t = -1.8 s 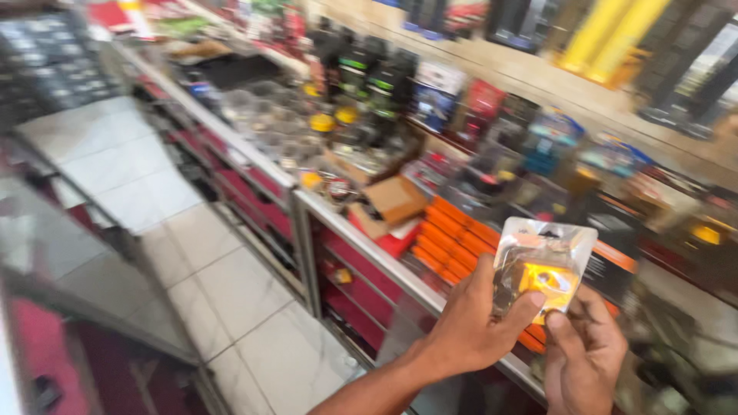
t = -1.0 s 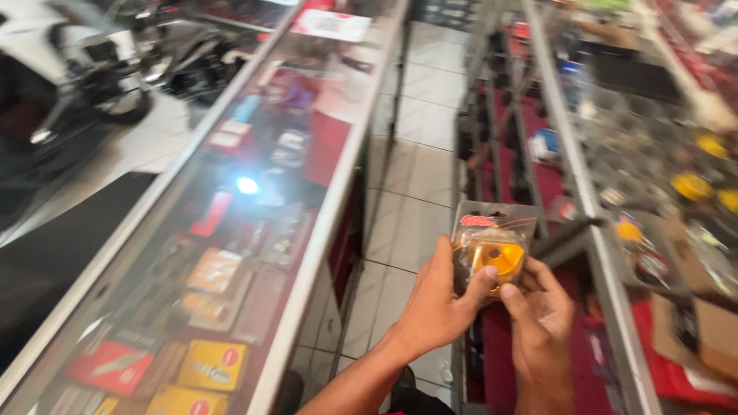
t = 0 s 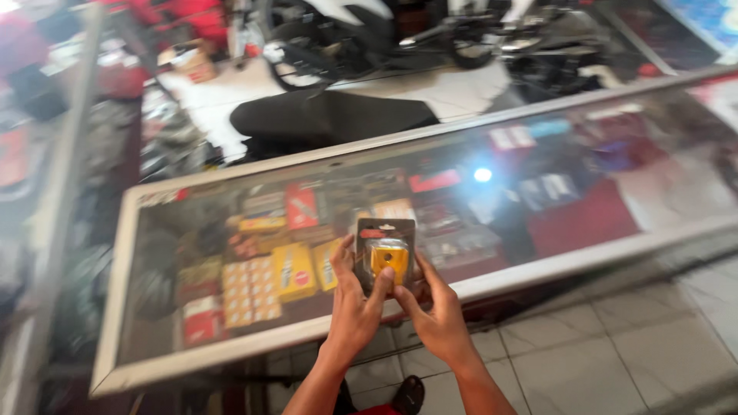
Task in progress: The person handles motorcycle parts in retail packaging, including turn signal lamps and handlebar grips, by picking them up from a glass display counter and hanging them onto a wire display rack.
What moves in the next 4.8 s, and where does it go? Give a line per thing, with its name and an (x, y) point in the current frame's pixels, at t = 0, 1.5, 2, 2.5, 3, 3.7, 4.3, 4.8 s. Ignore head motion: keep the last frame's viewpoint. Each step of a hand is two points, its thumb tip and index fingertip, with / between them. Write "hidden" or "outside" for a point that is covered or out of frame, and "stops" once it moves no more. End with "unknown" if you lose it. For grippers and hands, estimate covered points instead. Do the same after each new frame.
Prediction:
gold part in dark-backed blister pack: (386, 255) (161, 212) (159, 204) (158, 201) (156, 199) (156, 199) hidden hidden
left hand: (386, 269)/(349, 235) (148, 258)/(121, 221) (148, 258)/(115, 214) (154, 253)/(116, 213) (156, 251)/(121, 218) (375, 348)/(388, 312) outside outside
right hand: (398, 291)/(412, 250) (147, 237)/(159, 193) (146, 228)/(159, 183) (144, 225)/(165, 195) (158, 247)/(178, 217) (371, 373)/(391, 341) outside outside

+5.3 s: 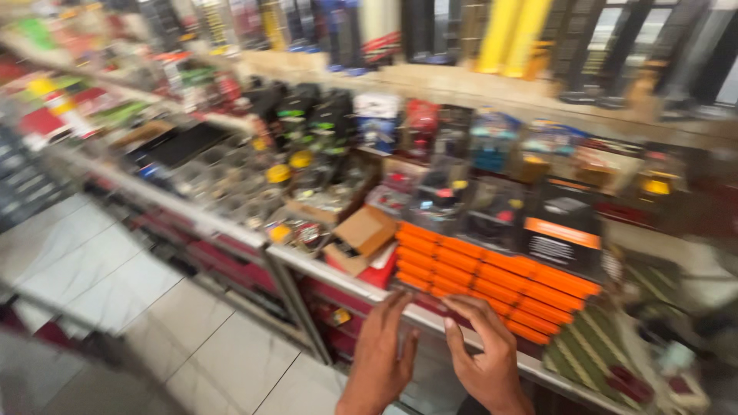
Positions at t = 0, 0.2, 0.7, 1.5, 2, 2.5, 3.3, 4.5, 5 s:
gold part in dark-backed blister pack: (657, 181) (657, 181) (657, 181) (705, 189) (711, 195) (729, 242) (725, 277) outside outside
left hand: (415, 333)/(407, 294) (482, 321)/(477, 280) (699, 309)/(732, 274) (711, 268)/outside (690, 281)/outside outside outside/(700, 222) outside outside
right hand: (449, 320)/(448, 302) (547, 317)/(543, 307) (706, 253)/(720, 239) (717, 199)/outside (731, 211)/outside (723, 251)/outside outside outside outside

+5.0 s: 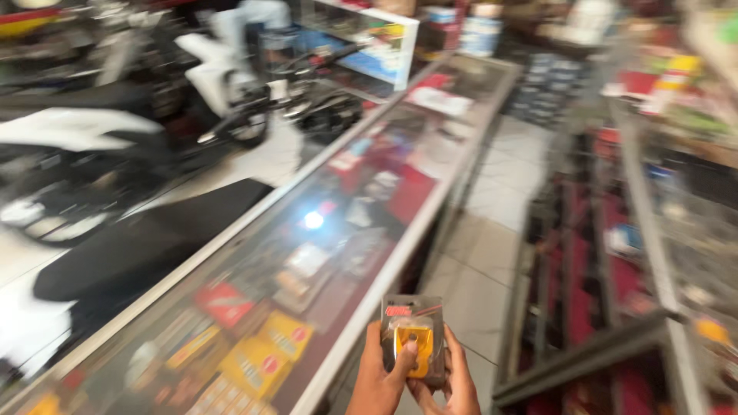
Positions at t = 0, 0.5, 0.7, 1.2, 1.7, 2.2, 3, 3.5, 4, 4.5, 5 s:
gold part in dark-backed blister pack: (413, 342) (318, 323) (298, 338) outside outside outside outside outside (10, 411) outside hidden
left hand: (414, 340)/(402, 318) (346, 348)/(283, 310) (325, 370)/(267, 325) outside outside outside outside outside (61, 414)/outside (387, 354)/(373, 327) (582, 410)/(586, 382)
right hand: (410, 377)/(442, 321) (343, 352)/(337, 287) (321, 364)/(296, 305) outside/(200, 368) outside/(39, 380) outside/(40, 381) outside/(33, 384) outside/(123, 378) (264, 403)/(253, 362) (411, 384)/(402, 347) outside/(578, 387)

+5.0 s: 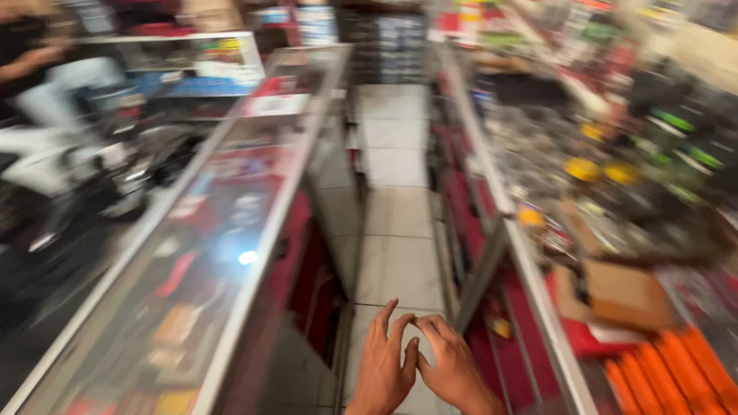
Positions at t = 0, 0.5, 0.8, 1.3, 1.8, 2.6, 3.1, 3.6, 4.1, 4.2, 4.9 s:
left hand: (416, 341)/(411, 315) (531, 413)/(543, 385) outside outside unknown
right hand: (417, 350)/(415, 321) outside/(559, 390) outside outside outside outside unknown

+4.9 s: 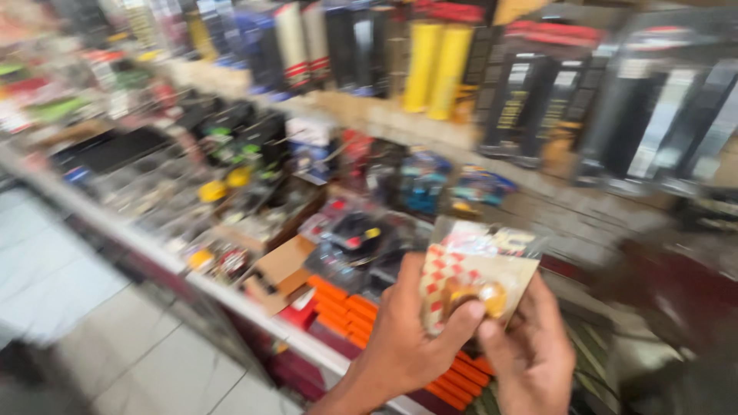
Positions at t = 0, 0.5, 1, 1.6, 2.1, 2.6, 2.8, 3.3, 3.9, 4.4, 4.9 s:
gold part in checkered ERC Racing pack: (477, 284) (372, 290) (395, 295) (392, 290) (393, 291) (381, 290) (387, 292) (415, 306) (302, 366) outside outside
black and orange iBright spotlight box: (507, 311) (507, 311) (525, 314) (539, 316) (595, 327) (496, 288) (485, 282) (483, 283) (434, 321) hidden hidden
left hand: (477, 304)/(452, 269) (370, 300)/(346, 285) (390, 301)/(372, 286) (390, 298)/(373, 285) (389, 300)/(372, 285) (365, 290)/(358, 267) (374, 295)/(366, 271) (404, 309)/(395, 294) (284, 382)/(273, 360) outside outside
right hand: (487, 318)/(523, 262) (396, 293)/(431, 233) (520, 273)/(542, 245) (521, 340)/(534, 284) (582, 374)/(650, 329) (532, 290)/(542, 258) (524, 300)/(523, 240) (523, 293)/(529, 226) outside/(370, 375) outside outside

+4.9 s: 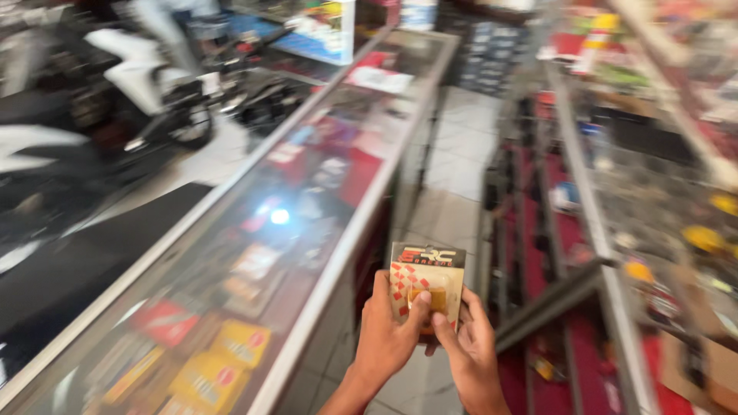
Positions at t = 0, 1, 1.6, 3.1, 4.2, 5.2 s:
gold part in checkered ERC Racing pack: (426, 289) (195, 327) (85, 376) (66, 384) (57, 383) (60, 377)
left hand: (425, 294)/(409, 284) (207, 330)/(153, 340) (110, 380)/(55, 392) (100, 399)/(76, 383) (90, 407)/(91, 388) (96, 401)/(92, 390)
right hand: (439, 316)/(444, 285) (228, 351)/(198, 289) (114, 380)/(90, 340) (106, 401)/(80, 349) (102, 401)/(82, 350) (110, 391)/(77, 352)

